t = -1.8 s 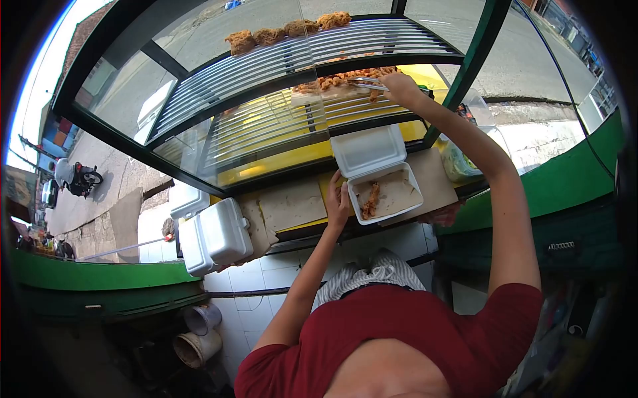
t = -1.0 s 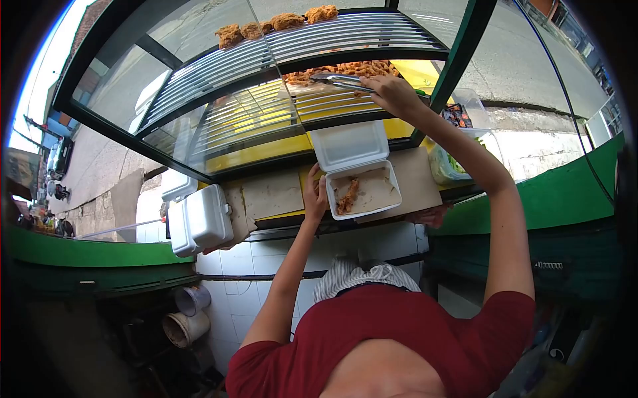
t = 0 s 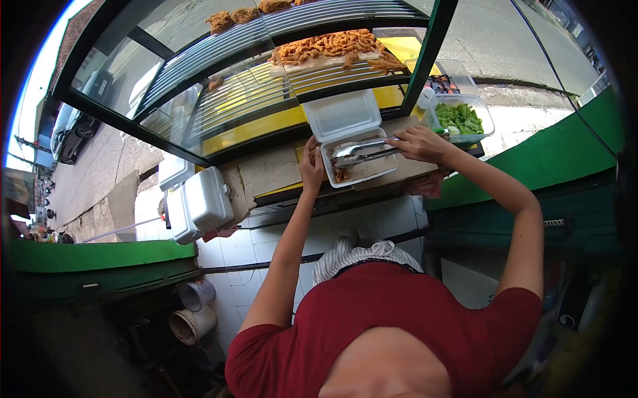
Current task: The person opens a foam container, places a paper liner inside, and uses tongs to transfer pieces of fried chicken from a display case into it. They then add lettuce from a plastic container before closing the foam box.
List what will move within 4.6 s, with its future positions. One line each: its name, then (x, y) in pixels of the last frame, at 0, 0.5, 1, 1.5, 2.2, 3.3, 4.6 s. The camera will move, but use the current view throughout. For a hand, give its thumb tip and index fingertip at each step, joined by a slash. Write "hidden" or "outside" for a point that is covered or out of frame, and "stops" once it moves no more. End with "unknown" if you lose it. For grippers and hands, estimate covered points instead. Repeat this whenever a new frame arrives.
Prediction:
metal tongs with green handle: (381, 148) (364, 72) (326, 56) (335, 54) (350, 53) (384, 149) (363, 49)
fried chicken piece: hidden hidden hidden hidden (307, 50) (341, 156) (342, 154)
right hand: (403, 151)/(386, 139) (374, 87)/(375, 67) (329, 61)/(338, 51) (340, 58)/(341, 53) (359, 62)/(352, 49) (407, 156)/(391, 138) (363, 58)/(362, 52)

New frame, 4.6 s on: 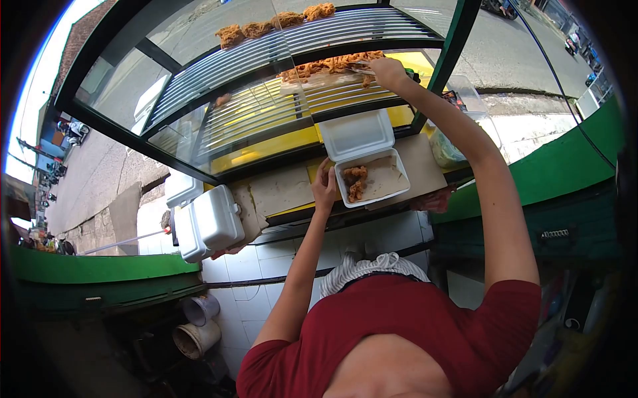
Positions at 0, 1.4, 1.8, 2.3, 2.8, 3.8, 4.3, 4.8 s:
white foam clamshell box with paper liner: (364, 157) (365, 159) (366, 158) (365, 158) (366, 159) (391, 166) (396, 168) (405, 157)
metal tongs with green handle: (376, 68) (398, 119) (407, 172) (408, 173) (408, 130) (508, 162) (486, 141) (505, 127)
fried chicken piece: (354, 66) (341, 107) (351, 176) (353, 172) (354, 174) hidden hidden hidden
green lettuce leaf: hidden hidden hidden hidden hidden hidden (449, 134) (453, 107)
left hand: (332, 168)/(328, 159) (334, 169)/(329, 158) (331, 168)/(329, 158) (328, 168)/(329, 159) (329, 169)/(323, 157) (359, 161)/(364, 164) (366, 170)/(369, 177) (377, 158)/(380, 159)
right hand: (376, 76)/(375, 70) (419, 137)/(411, 114) (429, 180)/(417, 167) (434, 177)/(421, 164) (432, 147)/(424, 127) (512, 180)/(517, 164) (497, 150)/(495, 135) (520, 142)/(514, 127)

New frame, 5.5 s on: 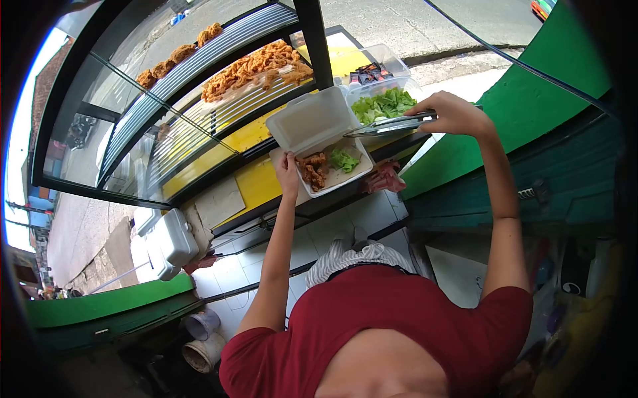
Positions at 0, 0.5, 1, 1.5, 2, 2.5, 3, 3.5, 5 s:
metal tongs with green handle: (401, 123) (407, 96) (422, 95) (401, 135) (407, 102) (411, 95) (402, 117) (417, 97) (405, 96)
green lettuce leaf: hidden hidden hidden hidden (373, 113) (354, 96) (337, 158) stops
right hand: (426, 131)/(412, 117) (430, 96)/(409, 82) (439, 100)/(423, 85) (417, 140)/(396, 122) (420, 110)/(407, 93) (438, 102)/(423, 83) (421, 122)/(405, 104) (432, 104)/(418, 86) (414, 106)/(397, 99)

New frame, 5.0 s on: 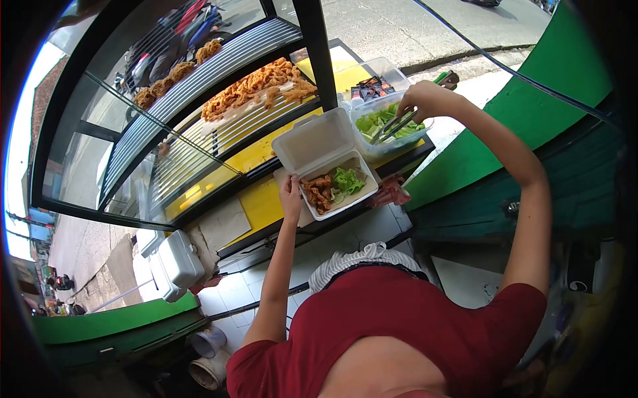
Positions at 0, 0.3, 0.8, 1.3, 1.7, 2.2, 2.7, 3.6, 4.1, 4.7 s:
metal tongs with green handle: (410, 111) (410, 102) (388, 149) (392, 148) (423, 112) (422, 113) (418, 112) (418, 121) (396, 152) (397, 152)
pale cucumber slice: (377, 139) (367, 130) (355, 174) (352, 168) (355, 170) (355, 170) (355, 170) (355, 170) hidden hidden
pale green leaf piece: hidden hidden hidden hidden hidden hidden (376, 122) (371, 121) (341, 156) (296, 218)
left hand: (294, 174)/(300, 175) (294, 175)/(300, 175) (295, 176)/(299, 176) (294, 176)/(299, 175) (295, 176)/(299, 176) (294, 175)/(299, 177) (294, 175)/(298, 176) (294, 175)/(299, 178) (292, 177)/(291, 172) (290, 174)/(286, 157)
right hand: (420, 122)/(402, 116) (427, 105)/(405, 97) (401, 152)/(381, 139) (407, 154)/(391, 140) (437, 123)/(420, 101) (435, 122)/(424, 103) (431, 120)/(417, 101) (437, 127)/(423, 111) (416, 160)/(398, 140) (416, 159)/(399, 139)

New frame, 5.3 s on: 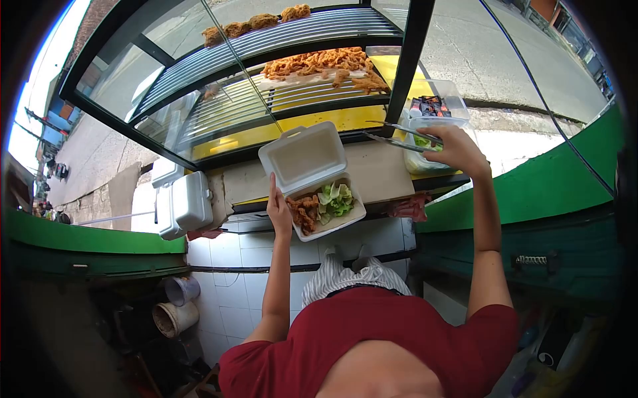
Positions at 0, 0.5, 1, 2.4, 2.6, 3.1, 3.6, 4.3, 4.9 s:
white foam clamshell box with paper liner: (313, 185) (280, 191) (280, 189) (324, 184) (342, 177) (365, 170) (374, 156) stops
metal tongs with green handle: (411, 138) (329, 123) (312, 124) (324, 116) stops
sliding glass door panel: (179, 90) (179, 90) (179, 90) (301, 57) (303, 54) (322, 62) stops
small clear sauce cup: hidden hidden hidden hidden hidden hidden hidden (434, 101) (381, 177)
left hand: (279, 192)/(273, 175) (247, 200)/(240, 186) (249, 195)/(242, 180) (287, 182)/(284, 166) (304, 174)/(302, 158) (327, 164)/(326, 148) (338, 155)/(330, 141) (338, 153)/(336, 146) (336, 172)/(333, 162)
right hand: (428, 154)/(420, 130) (329, 132)/(338, 115) (319, 132)/(315, 121) (291, 95)/(299, 82) (320, 89)/(326, 77) (384, 88)/(380, 80) (415, 113)/(413, 101) (430, 115)/(423, 100) (378, 166)/(365, 154)

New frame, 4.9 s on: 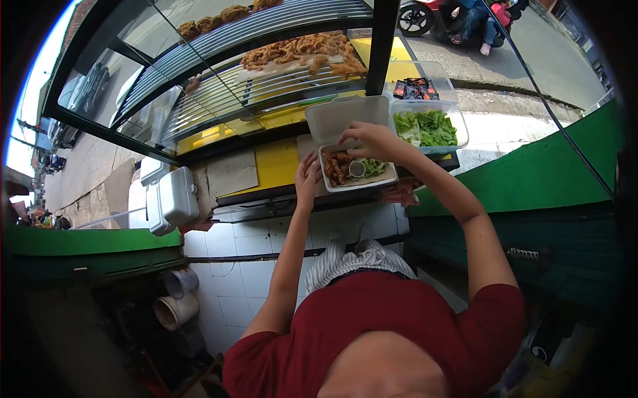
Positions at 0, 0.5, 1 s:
white foam clamshell box with paper liner: (354, 145) (343, 152) (338, 159)
left hand: (314, 161)/(312, 151) (323, 171)/(313, 156) (296, 170)/(285, 159)
right hand: (354, 155)/(341, 143) (342, 114)/(341, 110) (362, 184)/(358, 179)

